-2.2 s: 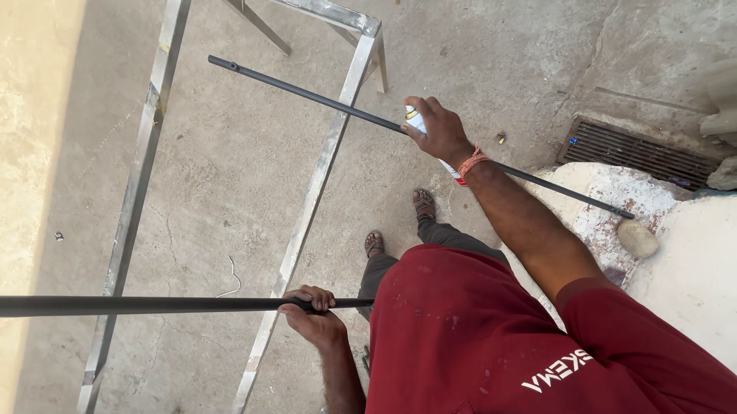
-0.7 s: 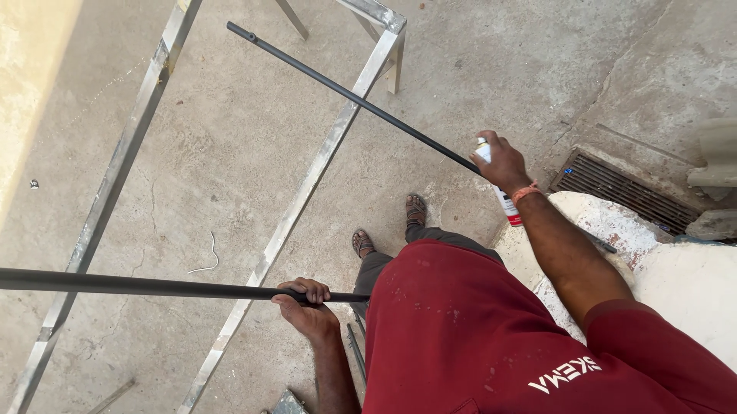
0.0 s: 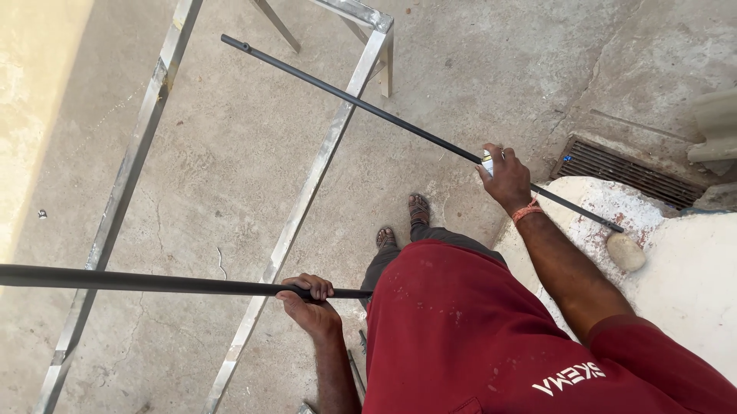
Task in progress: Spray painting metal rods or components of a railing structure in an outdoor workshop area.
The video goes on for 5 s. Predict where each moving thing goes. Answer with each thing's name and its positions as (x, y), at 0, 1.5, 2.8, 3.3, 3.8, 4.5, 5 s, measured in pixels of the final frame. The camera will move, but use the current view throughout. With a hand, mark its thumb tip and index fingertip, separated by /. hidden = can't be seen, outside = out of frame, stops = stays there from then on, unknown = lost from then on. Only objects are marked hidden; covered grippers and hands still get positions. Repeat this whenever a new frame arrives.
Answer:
white and red spray paint can: (497, 184) (513, 259) (660, 238) (640, 222) (627, 226) (617, 230) (626, 261)
long black metal rod: (201, 286) (325, 111) (453, 122) (477, 127) (475, 129) (441, 130) (429, 140)
left hand: (278, 297)/(305, 288) (432, 160)/(429, 147) (547, 160)/(537, 160) (532, 165)/(528, 162) (525, 172)/(522, 168) (526, 179)/(520, 175) (535, 184)/(530, 181)
right hand: (473, 169)/(483, 144) (481, 242)/(517, 210) (639, 225)/(670, 210) (627, 213)/(654, 202) (612, 217)/(639, 207) (600, 220)/(624, 209) (607, 237)/(637, 232)

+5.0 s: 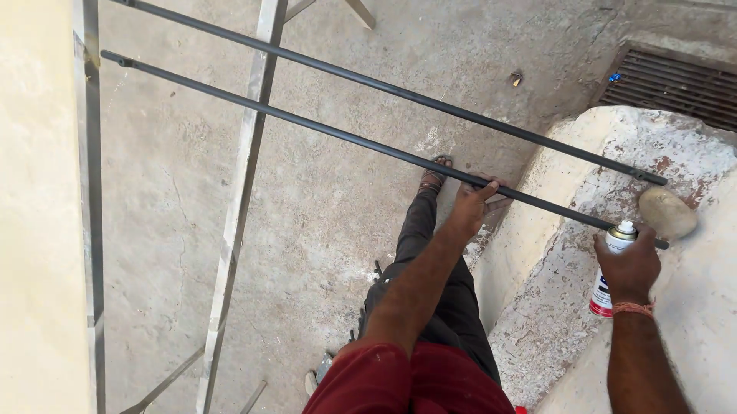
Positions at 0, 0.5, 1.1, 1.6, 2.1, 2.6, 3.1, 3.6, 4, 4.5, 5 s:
white and red spray paint can: (613, 267) (611, 271) (611, 259) (602, 253) (591, 275) (570, 291) (559, 298) (556, 300) (561, 341) (539, 285) (361, 327)
long black metal rod: (374, 146) (374, 145) (420, 175) (452, 200) (423, 194) (421, 198) (420, 197) (408, 195) (397, 196) stops
left hand: (496, 184)/(490, 180) (494, 185)/(487, 181) (485, 195)/(480, 191) (478, 199)/(472, 194) (475, 198)/(469, 192) (475, 194)/(469, 188) (476, 193)/(470, 186) (473, 194)/(457, 183) (462, 249)/(457, 245) (529, 313)/(528, 297) (413, 367)/(400, 319)
right hand: (594, 236)/(633, 230) (594, 240)/(633, 231) (590, 240)/(626, 228) (580, 242)/(619, 224) (569, 259)/(610, 249) (546, 278)/(584, 265) (536, 285)/(569, 269) (533, 286)/(564, 271) (534, 299)/(552, 266) (521, 238)/(511, 205) (301, 330)/(287, 256)

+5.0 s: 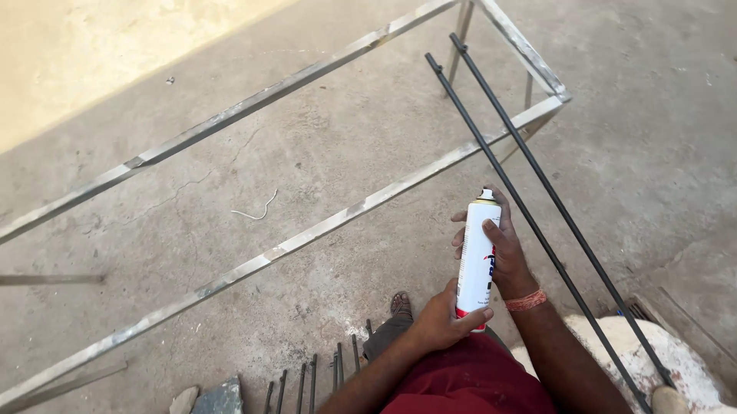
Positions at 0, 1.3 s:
white and red spray paint can: (478, 260) (410, 171)
left hand: (487, 311)/(469, 288) (450, 363)/(454, 363)
right hand: (485, 217)/(487, 183) (389, 143)/(372, 154)

